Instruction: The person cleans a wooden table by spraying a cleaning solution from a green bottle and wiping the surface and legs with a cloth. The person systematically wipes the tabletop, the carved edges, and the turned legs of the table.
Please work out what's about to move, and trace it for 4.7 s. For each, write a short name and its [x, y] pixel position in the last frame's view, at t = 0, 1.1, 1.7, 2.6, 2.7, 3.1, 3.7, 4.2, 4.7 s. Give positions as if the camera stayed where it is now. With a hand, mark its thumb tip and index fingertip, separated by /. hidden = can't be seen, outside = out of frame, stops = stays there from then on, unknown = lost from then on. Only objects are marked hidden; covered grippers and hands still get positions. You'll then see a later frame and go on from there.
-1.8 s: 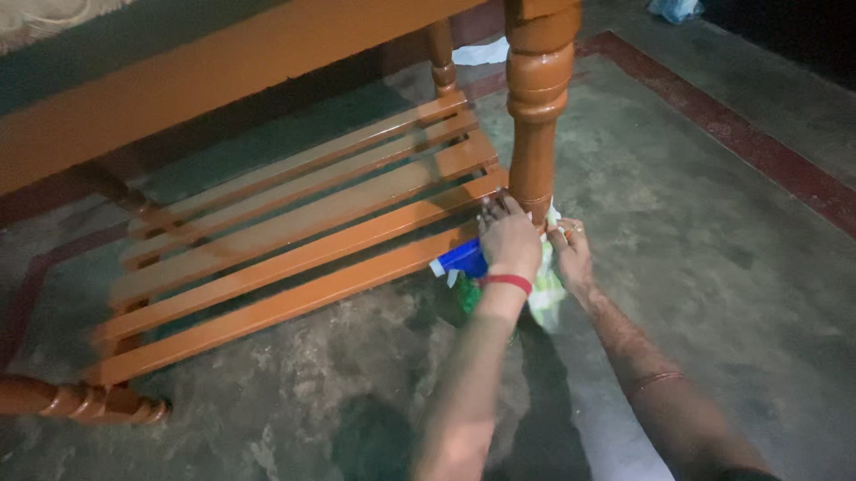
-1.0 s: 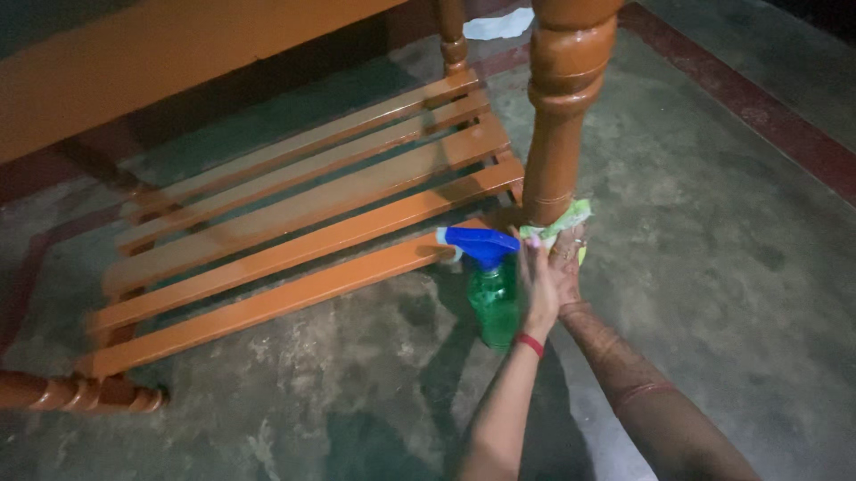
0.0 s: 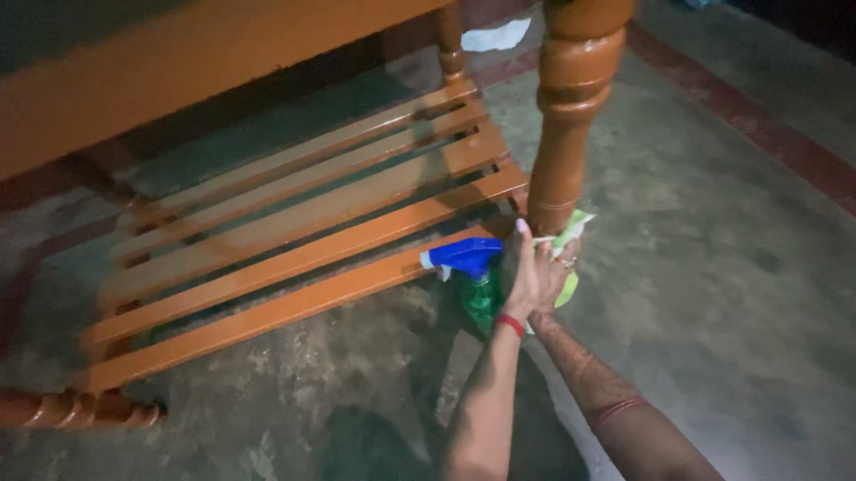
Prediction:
green and white cloth: [566, 247] [551, 267] [557, 244] [571, 261] [555, 251] [550, 239] [563, 246] [559, 252] [559, 253]
left hand: [544, 245]/[524, 216] [484, 229]/[512, 226] [485, 234]/[506, 228] [498, 227]/[502, 230] [498, 229]/[510, 235] [506, 224]/[498, 230] [511, 221]/[511, 224] [518, 230]/[513, 229] [533, 230]/[509, 234]
right hand: [543, 243]/[562, 234] [571, 229]/[562, 233] [528, 270]/[520, 253] [592, 242]/[594, 233] [573, 241]/[580, 228] [569, 228]/[552, 229] [584, 214]/[569, 219] [565, 245]/[552, 240] [556, 248]/[559, 249]

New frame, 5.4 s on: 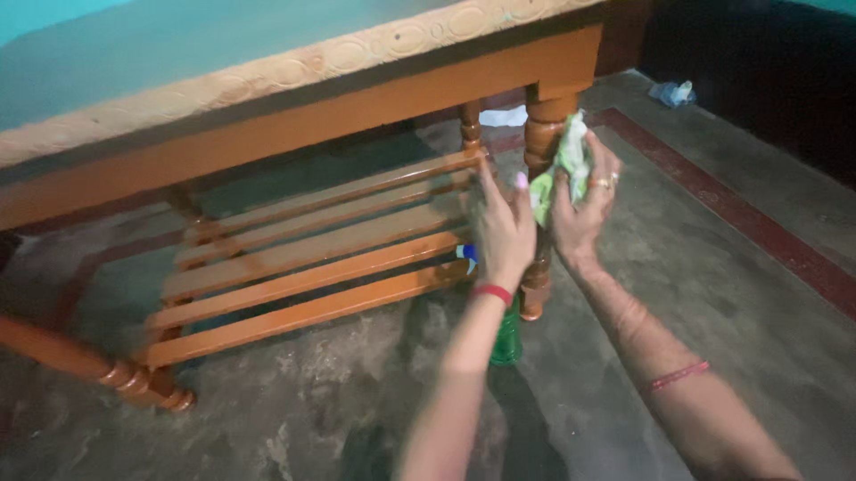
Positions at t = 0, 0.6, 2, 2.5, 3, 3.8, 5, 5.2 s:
green and white cloth: [563, 166] [551, 103] [450, 181] [409, 191] [396, 196] [479, 111] [385, 103] [368, 114]
left hand: [524, 182]/[478, 156] [351, 121]/[354, 121] [447, 210]/[437, 172] [380, 187]/[362, 170] [394, 223]/[383, 140] [263, 141]/[257, 137] [228, 140]/[260, 134] [224, 141]/[262, 139]
right hand: [562, 171]/[588, 135] [544, 95]/[575, 35] [454, 151]/[430, 131] [431, 224]/[410, 133] [406, 196]/[404, 167] [471, 129]/[507, 57] [370, 149]/[378, 83] [358, 168]/[346, 94]

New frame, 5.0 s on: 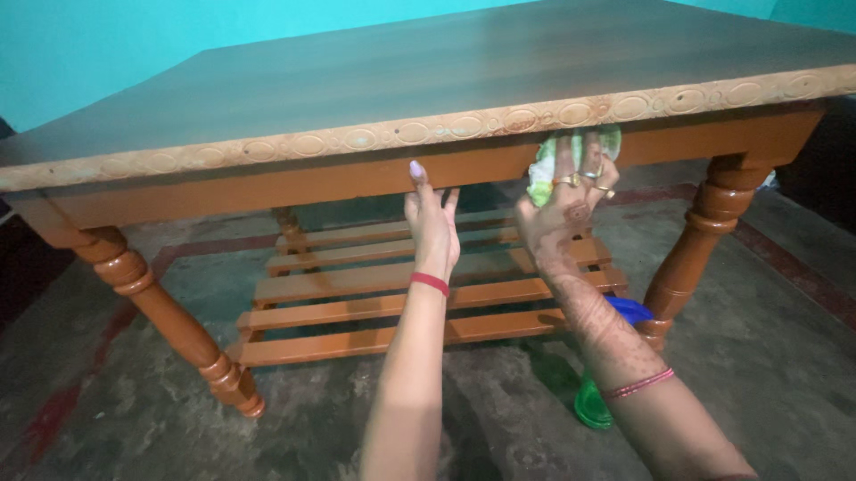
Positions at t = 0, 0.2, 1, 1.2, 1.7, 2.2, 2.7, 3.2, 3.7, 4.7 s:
green and white cloth: [564, 160] [545, 168] [530, 157] [515, 159] [471, 181] [470, 186] [455, 189] [477, 200] [474, 195] [481, 178]
left hand: [415, 171]/[431, 169] [408, 171]/[426, 173] [358, 159]/[358, 155] [359, 159]/[357, 155] [371, 163]/[369, 159] [375, 176]/[380, 184] [381, 177]/[382, 194] [339, 191]/[315, 194] [338, 202]/[326, 200] [291, 183]/[309, 176]
right hand: [535, 197]/[565, 142] [515, 213]/[535, 147] [498, 182]/[534, 135] [490, 184]/[521, 135] [447, 222]/[444, 165] [454, 223]/[450, 158] [449, 224]/[437, 160] [466, 243]/[467, 177] [458, 213]/[495, 165] [458, 190]/[509, 154]

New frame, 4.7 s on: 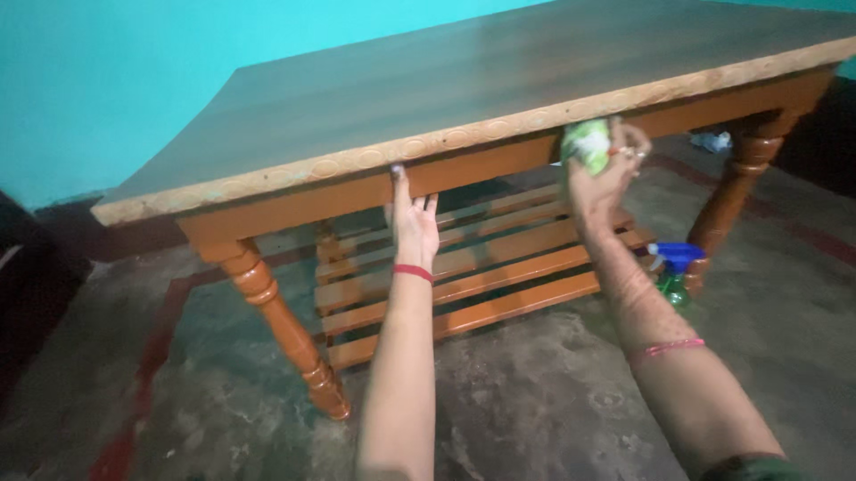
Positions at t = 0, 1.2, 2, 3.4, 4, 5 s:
green and white cloth: [587, 146] [510, 166] [510, 157] [444, 205] [466, 178] [403, 204]
left hand: [402, 177]/[398, 172] [410, 175]/[411, 169] [381, 181]/[372, 180] [374, 202]/[344, 216] [302, 195]/[214, 213] [298, 195]/[229, 216]
right hand: [567, 159]/[612, 121] [499, 189]/[516, 140] [495, 179]/[532, 133] [445, 233]/[434, 187] [451, 187]/[478, 155] [395, 233]/[389, 187]

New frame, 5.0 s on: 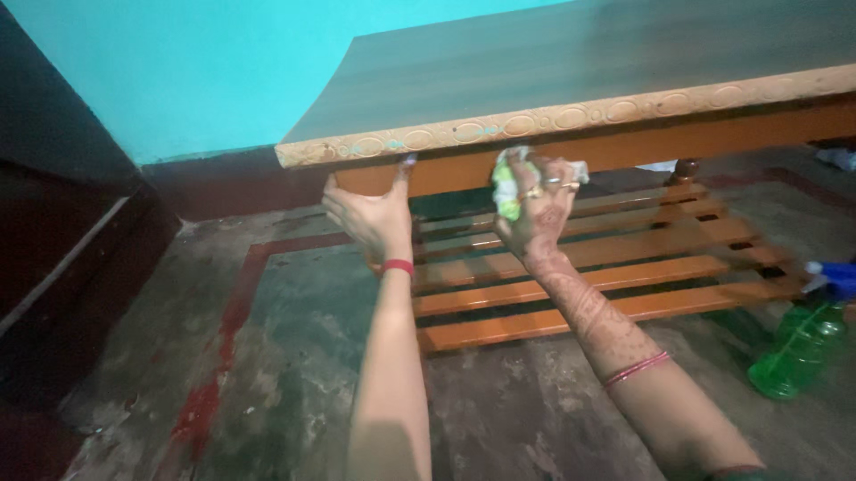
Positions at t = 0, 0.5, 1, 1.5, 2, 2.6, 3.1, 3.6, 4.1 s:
green and white cloth: [522, 180] [511, 174] [492, 172] [451, 180] [450, 178] [422, 185] [389, 190] [392, 216] [449, 242]
left hand: [409, 162]/[332, 178] [402, 167]/[340, 178] [386, 165]/[353, 161] [379, 160]/[325, 169] [378, 166]/[350, 161] [331, 176]/[339, 163] [298, 185]/[355, 163] [287, 198]/[349, 172] [354, 221]/[340, 212]
right hand: [503, 212]/[513, 159] [501, 200]/[516, 148] [469, 196]/[494, 146] [434, 217]/[434, 152] [436, 212]/[433, 155] [401, 210]/[396, 159] [359, 224]/[339, 173] [371, 251]/[341, 214] [430, 280]/[412, 264]

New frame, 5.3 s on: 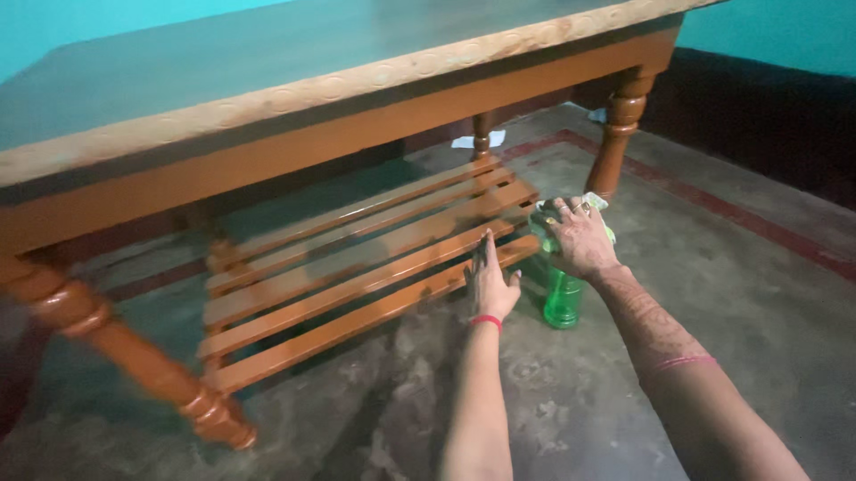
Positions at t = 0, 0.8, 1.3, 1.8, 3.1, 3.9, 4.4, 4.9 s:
green and white cloth: [568, 224] [606, 225] [574, 251] [433, 263] [136, 367] [138, 404] [126, 410] [67, 359]
green spray bottle with blue nozzle: [564, 287] [564, 287] [553, 312] [421, 362] outside outside outside outside
left hand: [517, 273]/[486, 227] [571, 255]/[563, 208] [549, 286]/[536, 262] [417, 310]/[399, 293] [56, 445]/[54, 421] outside/[118, 478] outside/[117, 476] outside
right hand: [550, 255]/[545, 221] [595, 253]/[581, 218] [558, 276]/[551, 243] [433, 289]/[415, 255] [153, 400]/[104, 367] [146, 436]/[120, 395] [132, 444]/[97, 406] [89, 387]/[50, 347]

